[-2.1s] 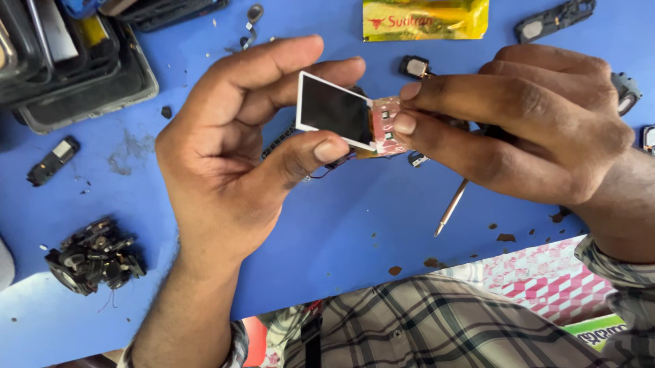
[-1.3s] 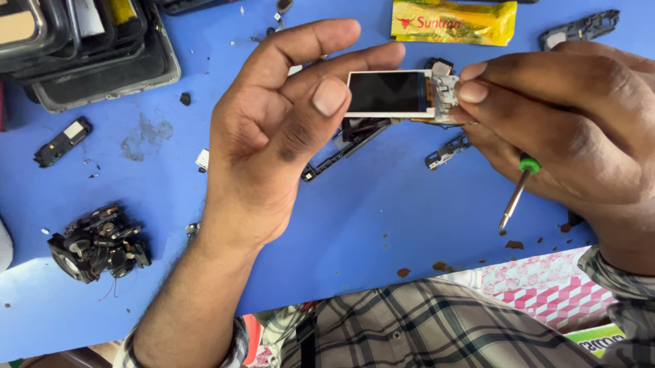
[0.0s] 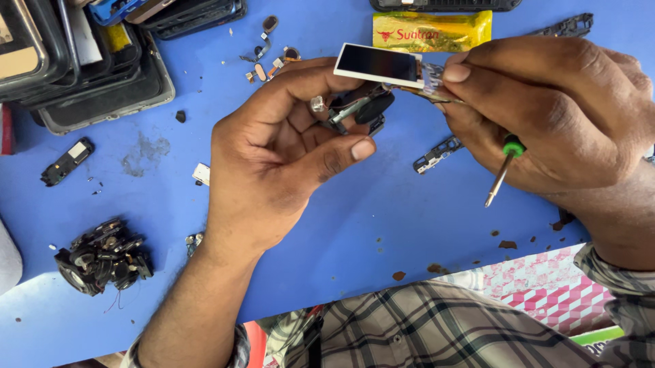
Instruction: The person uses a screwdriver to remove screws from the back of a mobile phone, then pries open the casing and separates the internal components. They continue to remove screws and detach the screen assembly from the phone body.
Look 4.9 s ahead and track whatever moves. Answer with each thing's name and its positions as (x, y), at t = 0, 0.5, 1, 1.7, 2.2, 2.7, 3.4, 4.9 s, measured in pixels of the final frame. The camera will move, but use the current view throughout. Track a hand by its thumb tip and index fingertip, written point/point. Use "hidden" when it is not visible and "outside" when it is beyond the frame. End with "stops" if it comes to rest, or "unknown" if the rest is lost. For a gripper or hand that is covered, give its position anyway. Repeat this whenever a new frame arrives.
phone circuit board with white-framed screen and wired speaker: (399, 78) (394, 83) (383, 93) (390, 83) (384, 88) (388, 92) (400, 93) (428, 127)
screwdriver with green and black handle: (512, 152) (518, 157) (501, 171) (499, 152) (498, 158) (515, 147) (530, 142) (528, 162)
left hand: (364, 144)/(350, 81) (366, 136)/(343, 82) (374, 134)/(354, 97) (355, 118)/(359, 89) (343, 108)/(355, 91) (346, 114)/(357, 98) (339, 114)/(351, 96) (391, 164)/(373, 126)
right hand: (461, 94)/(466, 77) (445, 107)/(464, 79) (424, 123)/(448, 97) (434, 112)/(454, 85) (428, 116)/(447, 88) (429, 113)/(456, 85) (431, 107)/(465, 82) (450, 104)/(501, 96)

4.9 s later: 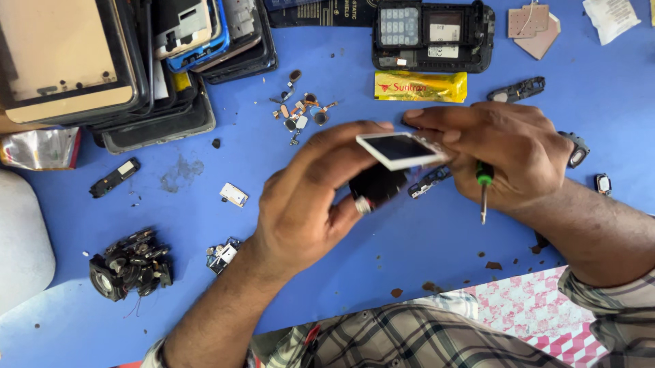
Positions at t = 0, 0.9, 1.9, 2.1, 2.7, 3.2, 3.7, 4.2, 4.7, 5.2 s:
phone circuit board with white-framed screen and wired speaker: (409, 153) (407, 114) (394, 124) (391, 138) (374, 131) (398, 121) (403, 133) stops
screwdriver with green and black handle: (484, 180) (462, 174) (463, 176) (467, 190) (433, 177) (442, 146) (436, 162) (437, 158) (436, 161) (441, 156)
left hand: (383, 183)/(369, 150) (385, 163)/(334, 112) (355, 152)/(346, 140) (358, 160)/(346, 153) (350, 147)/(335, 151) (373, 152)/(346, 155) (359, 144)/(335, 111) (355, 145)/(355, 128) (366, 146)/(357, 135) (365, 147)/(361, 118)
right hand: (426, 138)/(460, 132) (406, 136)/(437, 120) (415, 131)/(443, 121) (420, 146)/(450, 134) (390, 168)/(404, 112) (395, 167)/(385, 101) (390, 182)/(399, 109) (389, 182)/(396, 125) (388, 185)/(399, 127) (394, 179)/(396, 115)

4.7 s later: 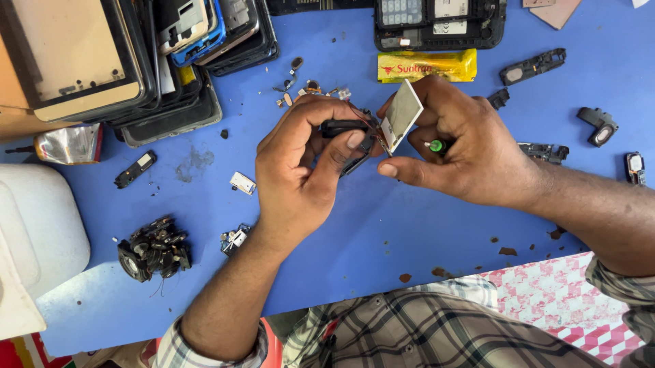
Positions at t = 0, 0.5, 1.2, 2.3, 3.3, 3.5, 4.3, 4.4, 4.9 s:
phone circuit board with white-framed screen and wired speaker: (393, 123) (395, 119) (399, 118) (416, 119) (385, 122) (381, 125) (389, 126) (391, 123) (401, 110)
screwdriver with green and black handle: (436, 146) (441, 141) (447, 132) (444, 145) (421, 147) (422, 145) (434, 130) (433, 125) (442, 120)
left hand: (359, 133)/(350, 122) (357, 134)/(354, 106) (347, 127)/(344, 83) (388, 156)/(385, 125) (367, 138)/(357, 124) (351, 125)/(350, 128) (354, 140)/(361, 125) (358, 141)/(362, 126) (357, 138)/(344, 108)
right hand: (388, 172)/(398, 114) (394, 166)/(395, 101) (408, 141)/(384, 93) (400, 146)/(405, 104) (384, 168)/(377, 116) (383, 161)/(379, 130) (391, 154)/(384, 138) (390, 157)/(380, 134) (396, 145)/(389, 96)

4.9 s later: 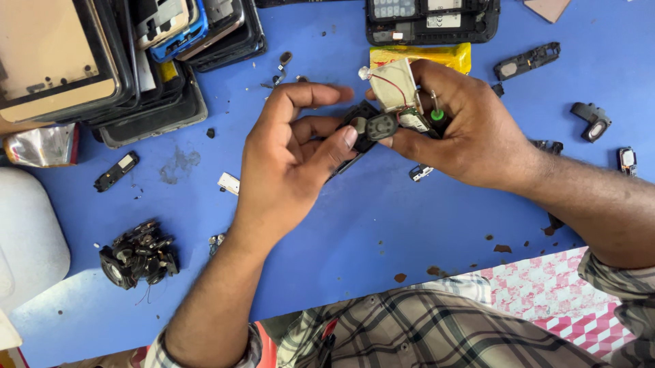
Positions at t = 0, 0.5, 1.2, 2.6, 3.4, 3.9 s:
phone circuit board with white-framed screen and wired speaker: (395, 104) (388, 108) (390, 111) (379, 117) stops
screwdriver with green and black handle: (437, 114) (431, 114) (434, 111) (432, 123) (428, 131) (429, 134)
left hand: (350, 134)/(336, 102) (336, 121)/(343, 106) (367, 141)/(360, 115) (356, 132)/(358, 96) (360, 133)/(360, 93) (369, 142)/(359, 99)
right hand: (391, 140)/(383, 90) (395, 132)/(379, 93) (389, 139)/(390, 100) (385, 164)/(383, 94) (382, 156)/(380, 101) (383, 159)/(380, 103)

